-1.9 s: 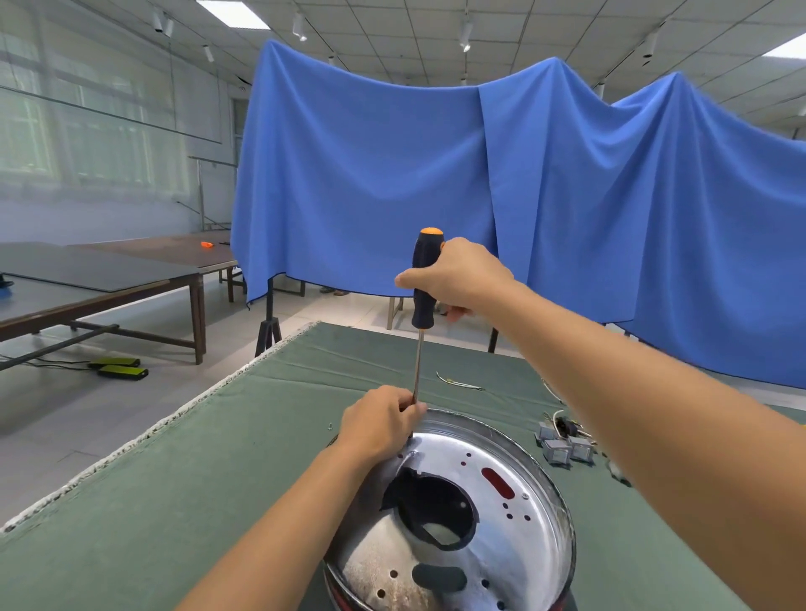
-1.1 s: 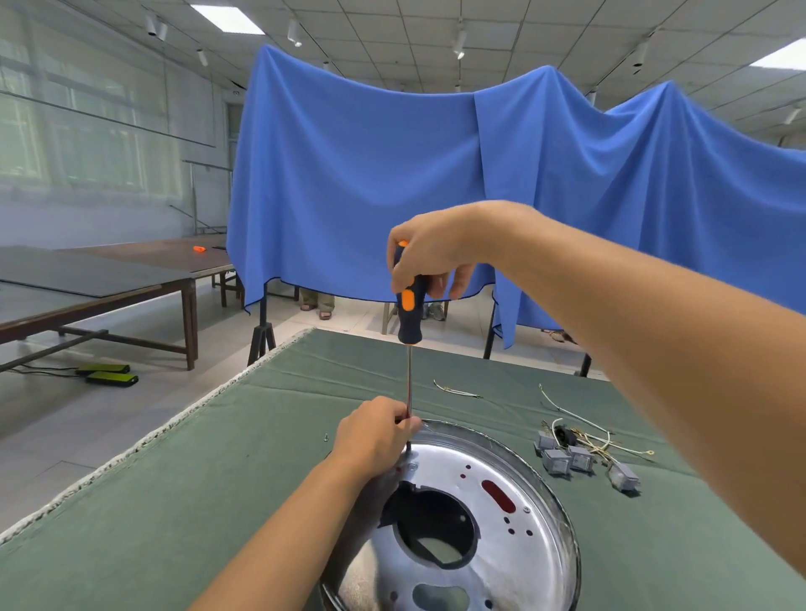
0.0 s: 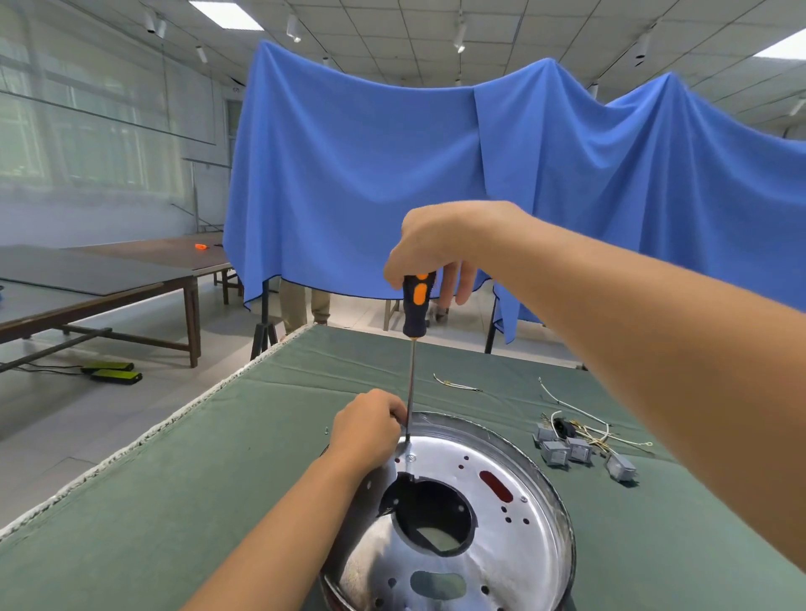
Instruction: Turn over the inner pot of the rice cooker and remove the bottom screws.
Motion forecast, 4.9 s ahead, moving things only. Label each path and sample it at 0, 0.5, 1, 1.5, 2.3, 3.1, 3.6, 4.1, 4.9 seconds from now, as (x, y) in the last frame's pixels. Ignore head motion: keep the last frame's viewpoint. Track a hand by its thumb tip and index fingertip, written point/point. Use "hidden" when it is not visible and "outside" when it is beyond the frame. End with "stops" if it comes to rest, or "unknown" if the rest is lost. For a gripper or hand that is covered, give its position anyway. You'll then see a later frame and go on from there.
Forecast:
black and orange screwdriver: (414, 325) (421, 325) (424, 325) (428, 324) (428, 328) (428, 328) (433, 329) (424, 328) (431, 329)
left hand: (380, 424)/(411, 423) (386, 418)/(409, 424) (386, 416)/(412, 421) (388, 417)/(413, 423) (386, 425)/(413, 422) (386, 418)/(412, 423) (380, 423)/(409, 425) (388, 434)/(409, 429) (387, 435)/(404, 439)
right hand: (396, 278)/(419, 277) (417, 274)/(419, 281) (403, 268)/(423, 272) (407, 270)/(430, 275) (427, 259)/(438, 270) (423, 256)/(435, 265) (436, 259)/(441, 276) (419, 271)/(418, 272) (422, 273)/(424, 272)

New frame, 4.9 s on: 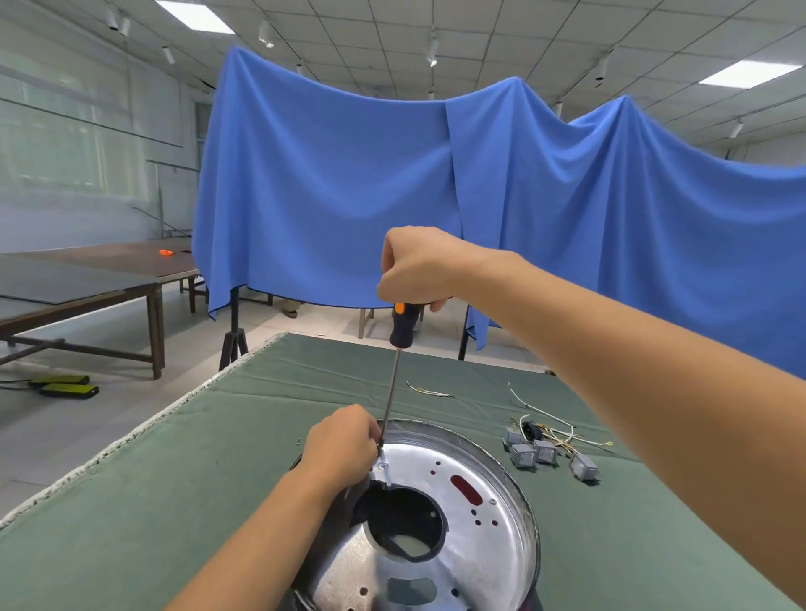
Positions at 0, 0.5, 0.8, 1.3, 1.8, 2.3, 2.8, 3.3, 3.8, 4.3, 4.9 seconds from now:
black and orange screwdriver: (402, 338) (415, 337) (415, 337) (406, 337) (398, 338) (428, 296) (410, 401) (392, 427) (390, 426) (391, 427) (433, 383)
small metal screw: hidden hidden hidden hidden hidden hidden (362, 375) (337, 400) (315, 422) (296, 441) hidden
left hand: (360, 443)/(376, 447) (366, 447)/(377, 445) (356, 445)/(379, 442) (362, 443)/(375, 442) (379, 437)/(380, 436) (374, 424)/(379, 431) (358, 375)/(362, 380) (260, 435)/(264, 431) (266, 436)/(272, 430) (293, 440)/(289, 438) (333, 438)/(324, 456)
right hand: (392, 284)/(394, 283) (394, 272)/(417, 275) (405, 278)/(408, 267) (377, 275)/(400, 271) (376, 283)/(386, 267) (436, 236)/(445, 228) (405, 391)/(429, 382) (389, 447)/(412, 442) (389, 451)/(405, 435) (389, 454)/(404, 433) (454, 382)/(418, 368)

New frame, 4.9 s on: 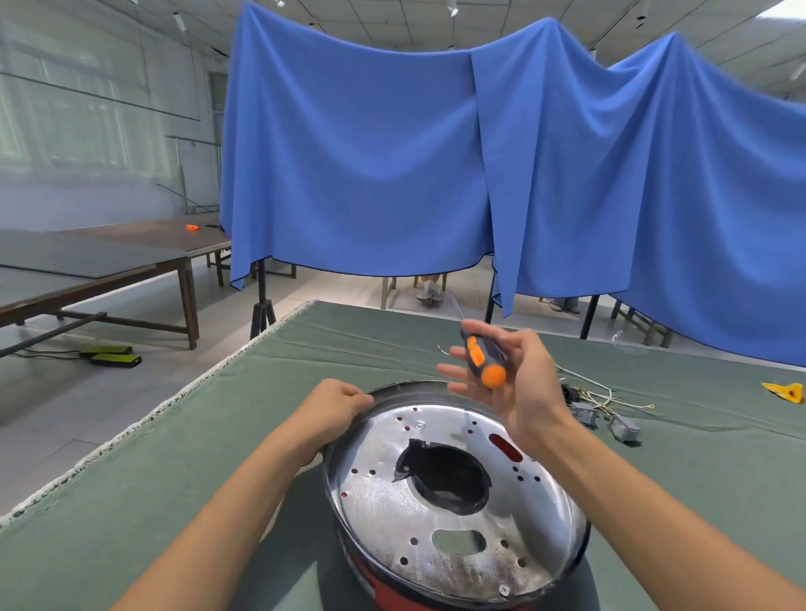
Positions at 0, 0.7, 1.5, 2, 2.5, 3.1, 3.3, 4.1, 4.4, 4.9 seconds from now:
black and orange screwdriver: (474, 343) (518, 312) (514, 323) (505, 326) (466, 295) (481, 290) (470, 290) stops
red rice cooker with metal inner pot: (455, 494) (455, 456) (461, 488) (458, 487) (460, 483) stops
left hand: (372, 398)/(364, 414) (348, 414)/(348, 429) (417, 388)/(428, 372) (440, 407)/(445, 393) (438, 377)/(462, 369) (460, 365)/(451, 388) (459, 380)/(454, 382) (420, 395)/(445, 395) stops
right hand: (495, 341)/(458, 327) (515, 281)/(545, 293) (511, 284)/(538, 300) (501, 286)/(530, 306) (448, 260)/(476, 266) (463, 212)/(504, 226) (466, 223)/(482, 229) (460, 249)/(476, 249) (456, 227)/(480, 244) (466, 235)/(477, 245)

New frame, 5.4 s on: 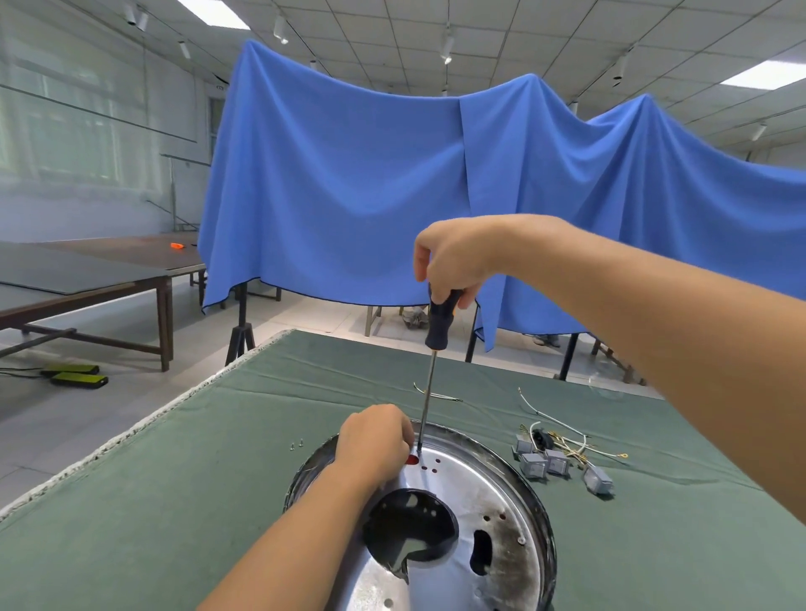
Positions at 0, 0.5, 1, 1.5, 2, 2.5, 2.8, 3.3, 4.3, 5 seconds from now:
black and orange screwdriver: (437, 339) (438, 337) (452, 336) (442, 338) (448, 336) (452, 335) (452, 333) (438, 335) (446, 339) (462, 328)
left hand: (389, 439)/(415, 437) (392, 437)/(414, 435) (395, 438)/(415, 438) (392, 436)/(415, 439) (394, 436)/(414, 437) (392, 435)/(415, 435) (392, 437)/(415, 438) (393, 435)/(415, 434) (418, 441)/(420, 434) (429, 435)/(425, 438)
right hand: (431, 290)/(431, 289) (419, 289)/(433, 293) (437, 271)/(470, 286) (425, 250)/(447, 253) (445, 275)/(444, 280) (440, 283)/(457, 279) (457, 283)/(447, 272) (417, 275)/(432, 267) (427, 282)/(440, 266) (454, 246)/(463, 244)

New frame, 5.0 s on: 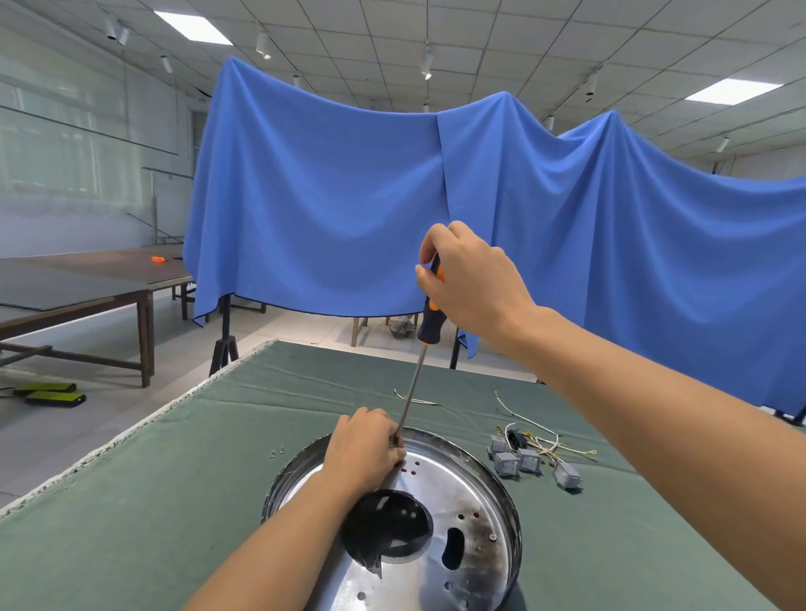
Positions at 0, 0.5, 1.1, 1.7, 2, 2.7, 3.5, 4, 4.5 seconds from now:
black and orange screwdriver: (429, 333) (451, 333) (433, 428) (424, 441) (440, 406) (404, 407) (399, 415) (388, 424) (376, 438)
small metal screw: hidden hidden hidden hidden (371, 382) (363, 411) (374, 425) (360, 424) (269, 455)
left hand: (405, 437)/(402, 440) (402, 434)/(398, 437) (402, 434)/(393, 426) (399, 407)/(393, 417) (364, 374)/(371, 387) (354, 404)/(362, 418) (370, 426)/(380, 428) (349, 423)/(351, 426) (262, 450)/(267, 449)
right hand: (420, 257)/(428, 255) (448, 275)/(468, 281) (428, 414)/(442, 412) (421, 460)/(432, 449) (428, 432)/(435, 429) (369, 415)/(375, 423) (379, 431)/(374, 439) (368, 436)/(368, 449) (363, 453)/(364, 463)

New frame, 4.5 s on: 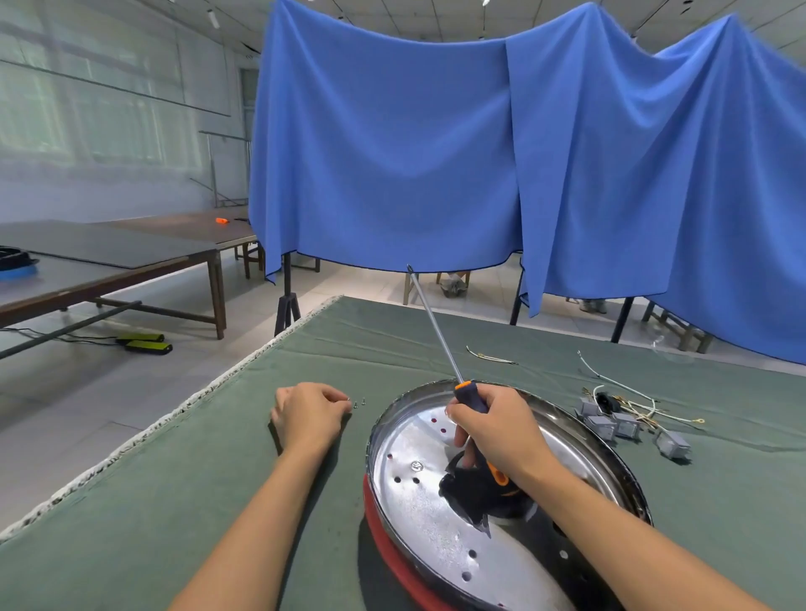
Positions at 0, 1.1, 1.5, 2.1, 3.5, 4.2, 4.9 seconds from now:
black and orange screwdriver: (467, 394) (547, 332) (610, 336) (641, 327) (566, 325) (553, 326) (552, 325)
red rice cooker with metal inner pot: (504, 504) (504, 509) (501, 506) (548, 479) (524, 480) stops
left hand: (346, 400)/(351, 400) (460, 401)/(464, 386) (466, 392)/(446, 383) (393, 419)/(404, 443) (484, 398)/(493, 381) stops
right hand: (454, 409)/(456, 420) (557, 328)/(522, 310) (560, 335)/(576, 336) (627, 291)/(622, 318) (563, 306)/(597, 325) (548, 305)/(572, 322) (548, 306)/(572, 320)

